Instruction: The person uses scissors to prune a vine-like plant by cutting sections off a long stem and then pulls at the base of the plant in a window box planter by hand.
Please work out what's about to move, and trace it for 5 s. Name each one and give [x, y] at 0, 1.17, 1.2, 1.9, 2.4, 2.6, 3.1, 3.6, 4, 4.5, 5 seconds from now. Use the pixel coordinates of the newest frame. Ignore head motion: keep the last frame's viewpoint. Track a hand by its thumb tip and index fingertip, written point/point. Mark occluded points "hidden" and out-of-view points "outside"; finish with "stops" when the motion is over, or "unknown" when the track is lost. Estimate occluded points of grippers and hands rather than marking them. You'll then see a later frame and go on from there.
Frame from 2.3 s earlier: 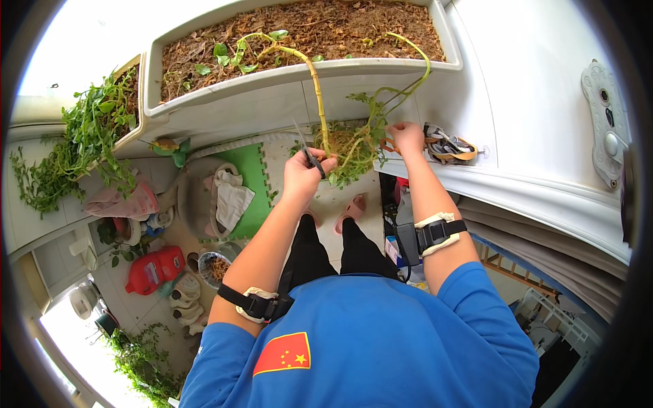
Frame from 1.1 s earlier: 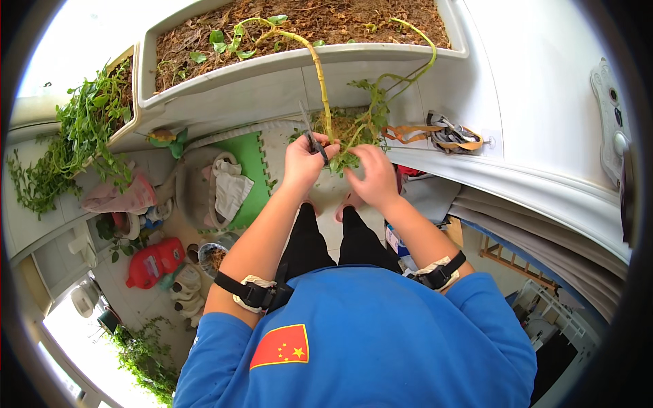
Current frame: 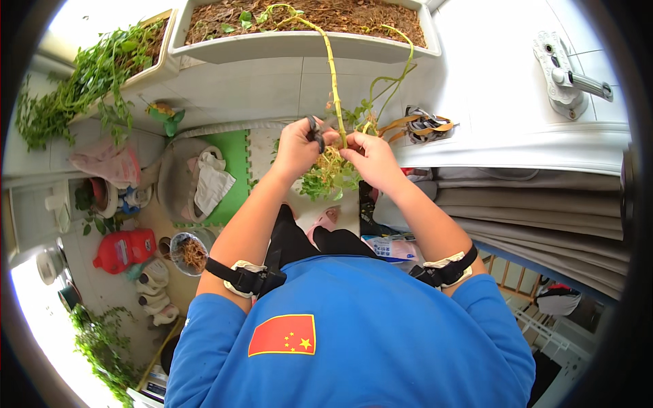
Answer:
black-handled scissors: [318, 133] [333, 137] [333, 137] [335, 146] [317, 154] [314, 153] [309, 167] [326, 164] [330, 158] [327, 157] [329, 140]
long thick yellow-green vine: [337, 102] [345, 96] [345, 96] [336, 102] [317, 105] [317, 105] [336, 106] stops
left hand: [329, 134]/[325, 133] [337, 144]/[334, 137] [337, 144]/[334, 137] [347, 164]/[344, 153] [338, 167]/[334, 157] [333, 164]/[328, 156] [308, 181]/[292, 177] [314, 180]/[303, 174] [313, 171]/[304, 167] [312, 170]/[304, 168] [349, 159]/[342, 148]
right hand: [344, 155]/[346, 149] [349, 149]/[345, 147] [349, 149]/[345, 147] [346, 151]/[344, 142] [362, 131]/[356, 131] [377, 143]/[370, 146] [373, 165]/[365, 145] [367, 156]/[362, 138] [362, 155]/[358, 138] [361, 156]/[358, 139] [372, 148]/[363, 135]

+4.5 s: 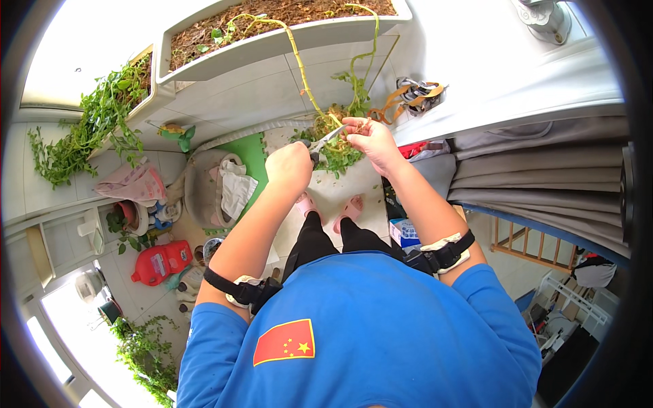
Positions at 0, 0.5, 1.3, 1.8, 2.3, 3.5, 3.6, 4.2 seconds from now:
black-handled scissors: [318, 145] [317, 128] [317, 124] [329, 118] [339, 128] [346, 123] [329, 114] [317, 131]
long thick yellow-green vine: [308, 92] [312, 91] [312, 90] [314, 90] [314, 91] [316, 90] [314, 88] [326, 92]
left hand: [306, 160]/[298, 160] [340, 143]/[332, 133] [341, 137]/[334, 130] [341, 134]/[335, 127] [346, 138]/[337, 126] [349, 132]/[343, 128] [336, 123]/[330, 122] [332, 140]/[329, 137]
right hand: [350, 137]/[345, 121] [360, 128]/[349, 117] [351, 134]/[347, 113] [349, 136]/[346, 116] [362, 123]/[350, 117] [362, 125]/[353, 118] [360, 126]/[352, 117] [366, 139]/[364, 133]

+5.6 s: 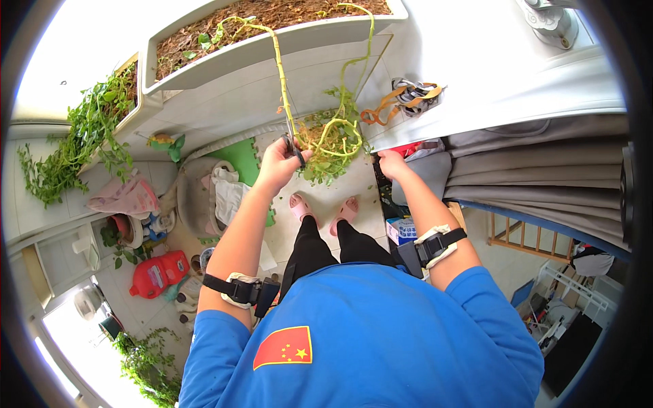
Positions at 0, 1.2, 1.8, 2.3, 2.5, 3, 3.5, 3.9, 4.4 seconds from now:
black-handled scissors: [292, 146] [296, 149] [309, 132] [311, 140] [317, 138] [321, 143] [326, 162] [318, 188] [305, 211]
long thick yellow-green vine: [287, 106] [297, 104] [291, 102] [279, 98] [292, 97] [329, 96] [336, 92] [338, 88] [343, 88]
left hand: [309, 154]/[300, 148] [317, 156]/[307, 151] [323, 141]/[323, 141] [327, 148]/[325, 140] [333, 150]/[331, 142] [319, 154]/[319, 152] [318, 171]/[323, 161] [313, 193]/[318, 182] [301, 211]/[307, 202]
right hand: [380, 162]/[379, 152] [354, 144]/[351, 145] [338, 163]/[337, 159] [342, 147]/[344, 144] [330, 139]/[324, 138] [337, 164]/[338, 174] [330, 165]/[331, 173] [338, 163]/[344, 180] [346, 165]/[357, 183]

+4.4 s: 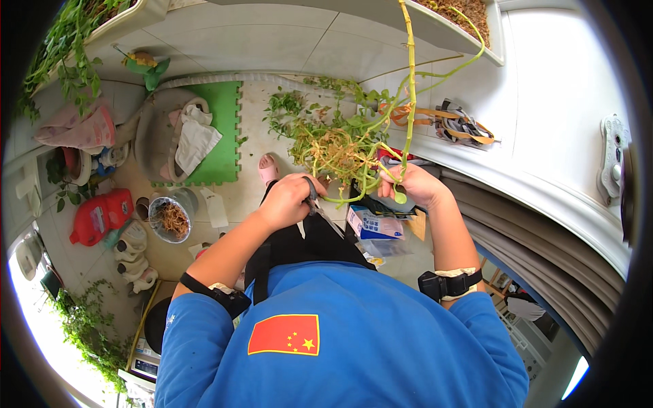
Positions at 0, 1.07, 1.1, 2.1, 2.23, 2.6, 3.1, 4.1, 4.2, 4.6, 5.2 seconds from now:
black-handled scissors: [314, 204] [340, 204] [341, 204] [349, 198] [313, 156] [332, 132] [244, 131] [258, 105] [270, 109] [262, 154] [273, 158]
long thick yellow-green vine: [412, 90] [415, 80] [416, 80] [446, 80] [446, 77] [453, 76] [435, 79] [371, 59] [369, 61] [389, 72] [389, 72]
vine cutting with green and withered leaves: hidden hidden hidden hidden hidden hidden [316, 128] [369, 105] [374, 112] [355, 128] [344, 143]
left hand: [309, 201]/[321, 196] [328, 205]/[343, 198] [329, 205]/[344, 199] [353, 200]/[360, 193] [324, 160]/[327, 151] [320, 142]/[320, 132] [265, 137]/[261, 132] [287, 121]/[287, 103] [293, 122]/[293, 107] [298, 155]/[294, 147] [290, 164]/[288, 162]
right hand: [381, 172]/[384, 193] [394, 151]/[380, 146] [391, 151]/[376, 147] [410, 174]/[386, 170] [412, 178]/[388, 172] [429, 180]/[400, 175] [408, 148]/[387, 130] [371, 101]/[374, 93] [374, 102]/[379, 98] [328, 134]/[309, 130] [323, 202]/[311, 205]

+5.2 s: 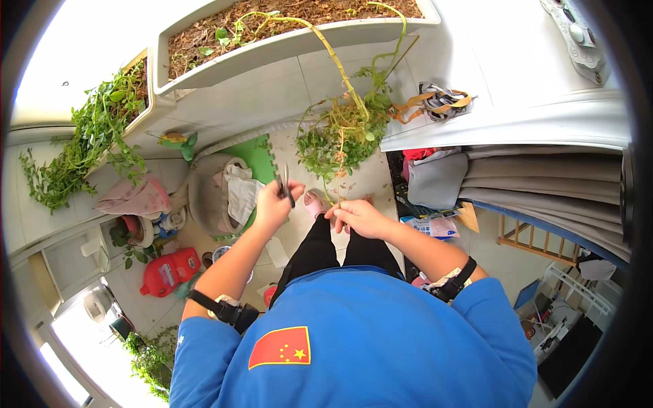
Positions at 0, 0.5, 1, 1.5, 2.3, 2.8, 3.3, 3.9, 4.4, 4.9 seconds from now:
black-handled scissors: [286, 188] [317, 135] [299, 141] [289, 149] [331, 175] [333, 172] [332, 169] [335, 167] [331, 170] [309, 133]
vine cutting with green and withered leaves: [340, 158] [328, 169] [318, 167] [315, 143] [322, 139] [322, 140] [325, 141] [324, 139] [327, 137] [336, 149]
left hand: [300, 188]/[300, 187] [332, 141]/[333, 139] [315, 148]/[317, 146] [304, 152]/[305, 154] [338, 186]/[338, 188] [340, 184]/[341, 185] [340, 181]/[340, 184] [339, 183]/[342, 184] [334, 188]/[338, 191] [326, 138]/[328, 144]
right hand: [336, 212]/[328, 218] [334, 226]/[328, 231] [350, 158]/[354, 154] [335, 145]/[338, 142] [340, 146]/[342, 143] [340, 146]/[341, 143] [338, 143]/[346, 131] [332, 134]/[337, 128] [332, 136]/[333, 133] [336, 140]/[341, 133]

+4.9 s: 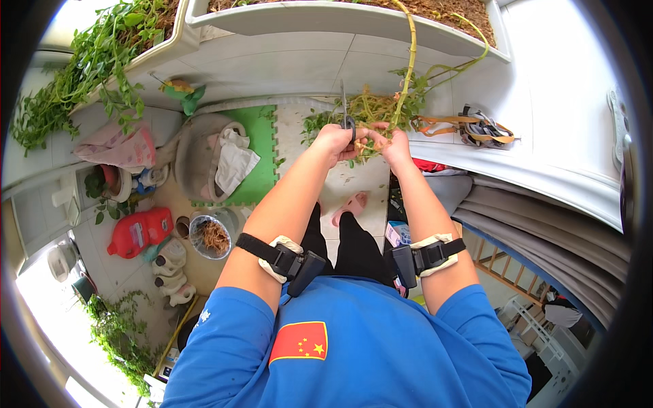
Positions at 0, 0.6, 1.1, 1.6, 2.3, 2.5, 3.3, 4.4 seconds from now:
black-handled scissors: [346, 119] [300, 175] [296, 212] [170, 315] [133, 327] [140, 326] [148, 331] [148, 314]
long thick yellow-green vine: [409, 74] [389, 112] [389, 112] [389, 112] [389, 112] [389, 112] [389, 112] hidden
vine cutting with green and withered leaves: [367, 143] [325, 168] [283, 228] [143, 299] [131, 316] [139, 320] [150, 327] [152, 307]
left hand: [364, 130]/[362, 136] [332, 178]/[334, 170] [352, 211]/[328, 163] [192, 314]/[188, 294] [131, 325]/[129, 313] [147, 328]/[139, 313] [152, 328]/[146, 320] [150, 309]/[154, 308]
right hand: [368, 133]/[373, 128] [388, 183]/[377, 185] [260, 323]/[213, 224] [98, 326]/[78, 226] [166, 326]/[163, 318] [163, 327]/[164, 324] [161, 332]/[166, 334] [161, 315]/[163, 312]

